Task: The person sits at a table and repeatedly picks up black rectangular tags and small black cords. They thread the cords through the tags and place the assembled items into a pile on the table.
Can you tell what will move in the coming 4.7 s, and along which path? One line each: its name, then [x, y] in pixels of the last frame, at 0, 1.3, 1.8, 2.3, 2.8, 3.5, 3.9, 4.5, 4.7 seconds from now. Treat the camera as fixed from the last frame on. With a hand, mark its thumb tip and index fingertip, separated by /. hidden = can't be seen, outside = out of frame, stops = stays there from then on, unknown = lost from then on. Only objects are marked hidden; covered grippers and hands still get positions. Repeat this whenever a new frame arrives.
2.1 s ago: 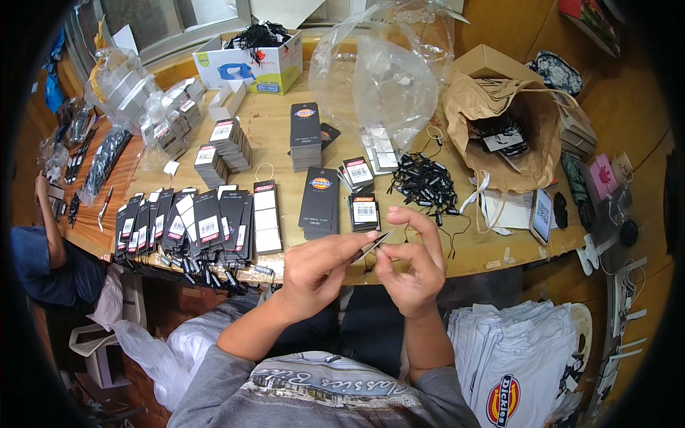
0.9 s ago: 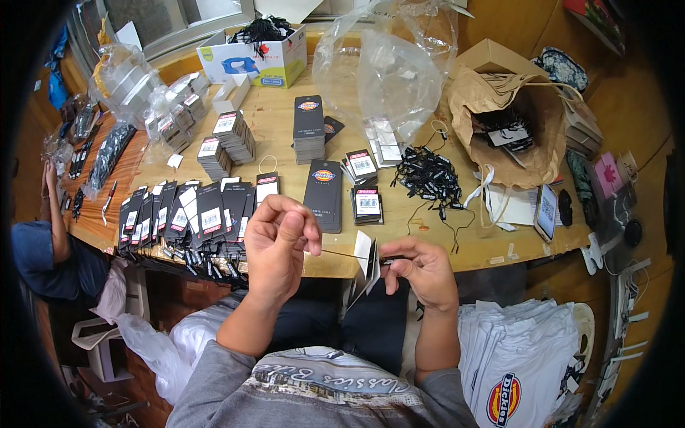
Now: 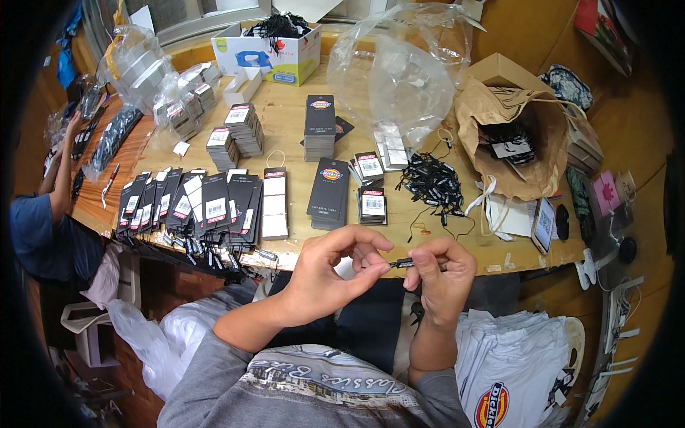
bunch of black tags with barcode label: [346, 270] [341, 314] [277, 258] [240, 205] [239, 209] [239, 215] stops
black cord with plastic seal: [400, 263] [374, 313] [305, 325] [217, 251] hidden hidden hidden hidden hidden
long tag with white panels: [275, 203] [275, 203] [275, 203] [275, 203] [276, 203] [334, 164] [312, 186] [352, 239] [362, 245]
black Dickies logo tag: [329, 188] [329, 188] [329, 188] [329, 188] [327, 187] [341, 206] [313, 229] [341, 273] [352, 279]
small barcode tag: [372, 202] [372, 202] [372, 202] [372, 202] [372, 202] [372, 202] [377, 199] [354, 262] [364, 269]
left hand: [382, 268]/[386, 244] [353, 296]/[390, 282] [255, 271]/[261, 268] [202, 232]/[223, 219] [276, 214]/[270, 162] [328, 186]/[327, 173] [308, 197]/[312, 189] [347, 258]/[348, 242] [356, 264]/[359, 249]
right hand: [417, 250]/[414, 254] [376, 304]/[381, 306] [309, 363]/[305, 343] [331, 284]/[327, 273] [326, 202]/[343, 164] [357, 171]/[359, 164] [381, 194]/[391, 184] [439, 213]/[437, 209] [439, 202]/[439, 196]

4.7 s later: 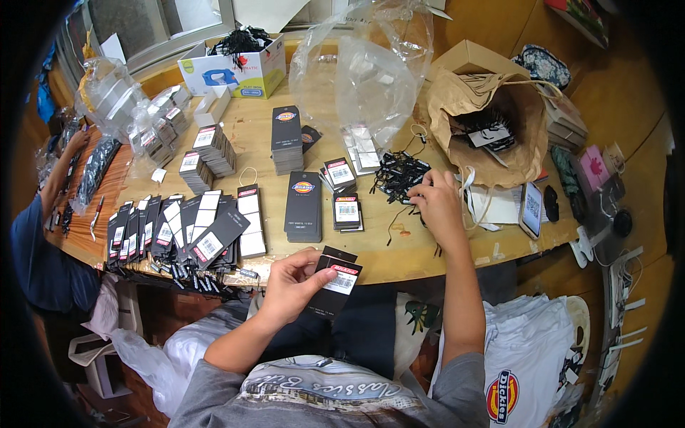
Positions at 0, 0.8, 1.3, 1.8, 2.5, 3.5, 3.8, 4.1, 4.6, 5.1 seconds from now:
long tag with white panels: [337, 255] [365, 234] [362, 252] [329, 228] [323, 252] [356, 195] [373, 214] [363, 224] [345, 243] [351, 250]
black Dickies logo tag: [332, 289] [353, 266] [348, 284] [346, 263] [338, 252] [356, 203] [366, 241] [382, 247] [370, 249] [374, 260]
small barcode tag: [342, 278] [367, 258] [363, 276] [350, 245] [355, 248] [410, 234] [391, 247] [394, 242] [384, 251] [380, 257]
black cord with plastic seal: [412, 199] [385, 227] [402, 237] [374, 241] [365, 274] [426, 268] [401, 276] [388, 277] [388, 274] [376, 275]
left hand: [334, 274]/[336, 259] [362, 246]/[366, 233] [357, 268]/[363, 256] [344, 241]/[341, 231] [353, 255]/[321, 243] [360, 203]/[350, 184] [383, 236]/[372, 209] [379, 252]/[382, 235] [358, 253]/[360, 224] [353, 264]/[375, 245]
right hand: [417, 200]/[416, 194] [405, 232]/[401, 224] [475, 222]/[464, 217] [397, 252]/[399, 243] [370, 257]/[380, 254] [420, 230]/[428, 227] [400, 242]/[410, 237] [391, 247]/[401, 241] [391, 250]/[401, 246] [387, 256]/[398, 254]

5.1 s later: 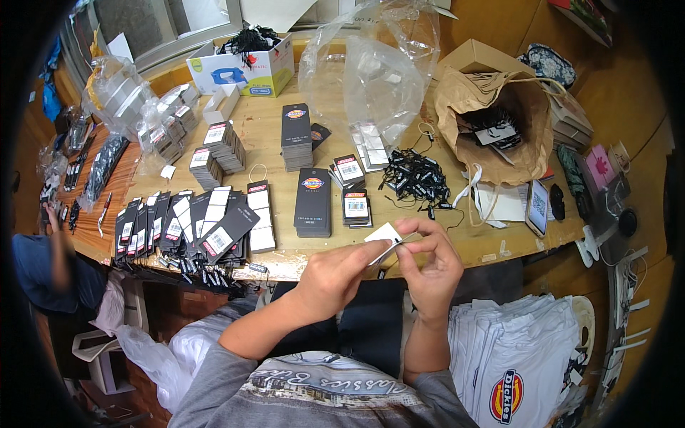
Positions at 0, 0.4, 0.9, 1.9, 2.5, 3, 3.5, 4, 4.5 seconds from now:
long tag with white panels: [361, 242] [367, 247] [380, 262] [366, 283] [353, 291] [343, 297] [332, 311] [257, 279] hidden
black Dickies logo tag: [383, 254] [375, 254] [386, 260] [372, 282] [358, 291] [346, 298] [336, 311] [263, 279] [210, 213]
small barcode tag: [390, 251] [384, 254] [394, 252] [379, 270] hidden hidden hidden hidden [207, 222]
black cord with plastic seal: [385, 270] [380, 270] [381, 270] [374, 272] [384, 272] [379, 282] [366, 293] [302, 323] hidden
left hand: [363, 258]/[384, 239] [358, 253]/[369, 238] [364, 265]/[380, 254] [326, 240]/[330, 235] [367, 275]/[370, 252] [370, 283]/[377, 242] [361, 301]/[372, 262] [263, 290]/[268, 283] [185, 232]/[206, 216]
right hand: [396, 250]/[407, 249] [384, 255]/[397, 255] [386, 259]/[399, 259] [395, 276]/[396, 270] [395, 271]/[390, 262] [390, 275]/[386, 270] [373, 291]/[370, 285] [309, 346]/[302, 329] [319, 225]/[322, 204]

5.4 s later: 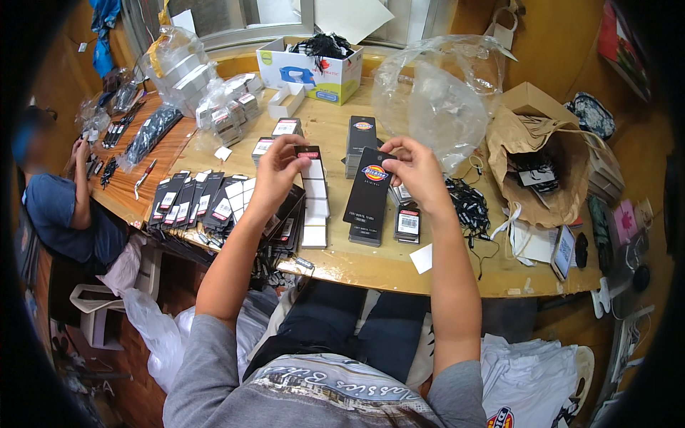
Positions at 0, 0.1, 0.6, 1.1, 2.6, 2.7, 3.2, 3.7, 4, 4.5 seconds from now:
small barcode tag with white back: [423, 258] [423, 258] [422, 259] [416, 274] [435, 297] [429, 293] [399, 331] [395, 338] [393, 286] [407, 263]
long tag with white panels: [311, 174] [322, 174] [366, 204] hidden hidden hidden hidden hidden hidden [386, 258]
black Dickies logo tag: [369, 188] [371, 194] [367, 240] [386, 281] [415, 315] [408, 312] [380, 329] [374, 335] [375, 298] [392, 262]
black cord with plastic seal: hidden hidden hidden hidden [465, 264] [459, 263] [415, 289] [450, 291] [497, 272] [418, 268]
left hand: [310, 164]/[305, 143] [315, 159]/[310, 139] [365, 211]/[364, 208] [400, 261]/[397, 256] [431, 287]/[442, 287] [423, 281]/[434, 282] [397, 323]/[410, 314] [394, 332]/[404, 325] [387, 277]/[386, 268] [395, 266]/[394, 250]
right hand: [381, 167]/[385, 156] [387, 166]/[388, 154] [414, 285]/[421, 264] [425, 286]/[422, 267] [434, 309]/[443, 305] [429, 315]/[440, 309] [425, 292]/[409, 288] [522, 251]/[509, 241] [501, 271]/[506, 257] [418, 273]/[423, 269]

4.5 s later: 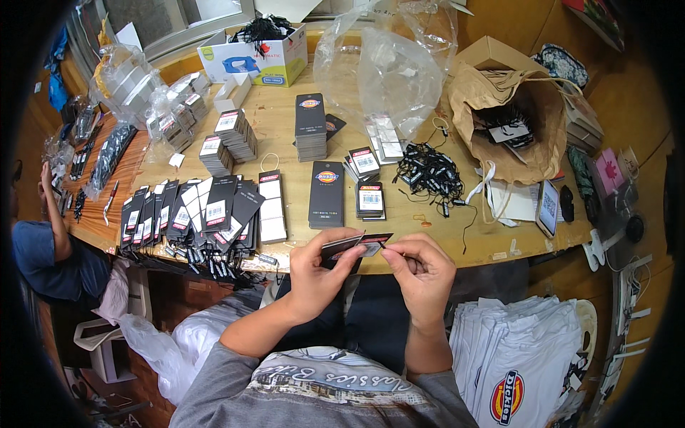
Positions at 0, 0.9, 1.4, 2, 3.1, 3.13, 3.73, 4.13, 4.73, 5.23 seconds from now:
small barcode tag with white back: [371, 245] [393, 248] [382, 259] [376, 257] [366, 266] [367, 267] [377, 264] [380, 280] [367, 296] [360, 303]
long tag with white panels: [348, 243] [366, 262] [354, 259] [364, 247] [346, 285] [348, 285] [333, 264] [338, 273] [345, 287] [351, 299]
black Dickies logo tag: [356, 245] [370, 262] [366, 257] [368, 260] [354, 279] [355, 280] [354, 262] [377, 285] [366, 304] [365, 308]
black cord with plastic seal: [385, 248] [401, 268] [386, 264] [378, 260] [373, 261] [373, 261] [391, 267] [394, 269] [386, 271] [382, 282]
left hand: [360, 250]/[355, 233] [363, 276]/[383, 240] [358, 263]/[360, 248] [351, 255]/[355, 238] [363, 263]/[364, 253] [360, 259]/[360, 251] [312, 230]/[317, 226] [368, 267]/[376, 255] [371, 274]/[376, 249] [377, 287]/[381, 251]
right hand: [387, 254]/[391, 249] [401, 244]/[407, 244] [382, 265]/[394, 261] [380, 261]/[390, 259] [368, 265]/[380, 258] [367, 266]/[379, 259] [402, 269]/[395, 260] [403, 266]/[397, 260] [395, 265]/[392, 262] [387, 275]/[385, 276]

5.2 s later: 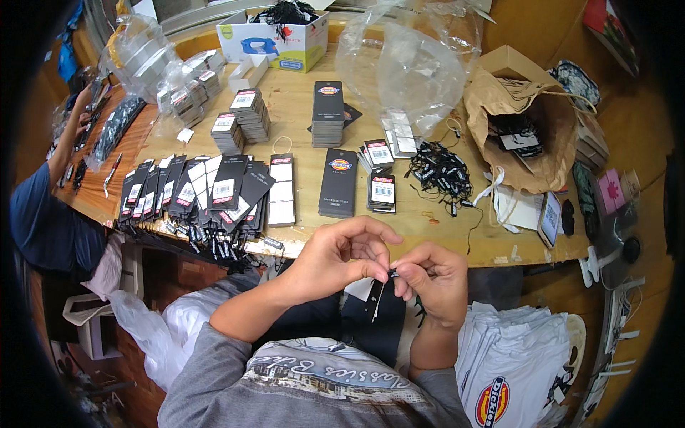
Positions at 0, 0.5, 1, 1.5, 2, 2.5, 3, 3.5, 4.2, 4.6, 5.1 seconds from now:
small barcode tag with white back: [369, 293] [341, 300] [324, 303] [307, 305] [291, 308] [230, 241] [194, 191] [196, 194] stops
black Dickies logo tag: [375, 299] [336, 303] [304, 301] [307, 300] [285, 322] [157, 231] [194, 179] [200, 184] stops
black cord with plastic seal: [393, 274] [376, 283] [328, 275] [321, 278] [330, 283] [190, 259] [212, 244] hidden hidden hidden hidden
long tag with white panels: [281, 189] [281, 189] [281, 189] [281, 189] [281, 189] [281, 189] [281, 189] [281, 189] [294, 168] [337, 159] [328, 184]
black Dickies logo tag: [338, 180] [338, 180] [338, 180] [338, 180] [338, 180] [338, 180] [338, 180] [338, 180] [345, 165] [342, 206] [339, 218]
small barcode tag: [382, 190] [382, 190] [382, 190] [382, 190] [382, 190] [382, 190] [382, 190] [382, 190] [382, 190] [383, 189] [386, 205]
left hand: [388, 278]/[394, 242] [370, 293]/[368, 269] [304, 196]/[345, 205] [309, 188]/[351, 191] [303, 316]/[321, 308] [169, 213]/[159, 208] [213, 210]/[192, 191] [271, 202]/[273, 154] [300, 158]/[293, 124] [335, 182]/[334, 171] [331, 201]/[323, 196]
right hand: [399, 267]/[396, 268] [380, 281]/[379, 279] [336, 271]/[336, 272] [327, 275]/[330, 273] [335, 279]/[337, 271] [216, 286]/[193, 269] [233, 276]/[217, 260] [356, 188]/[364, 159] [356, 142]/[356, 132] [384, 183]/[392, 165] [392, 192]/[400, 187]

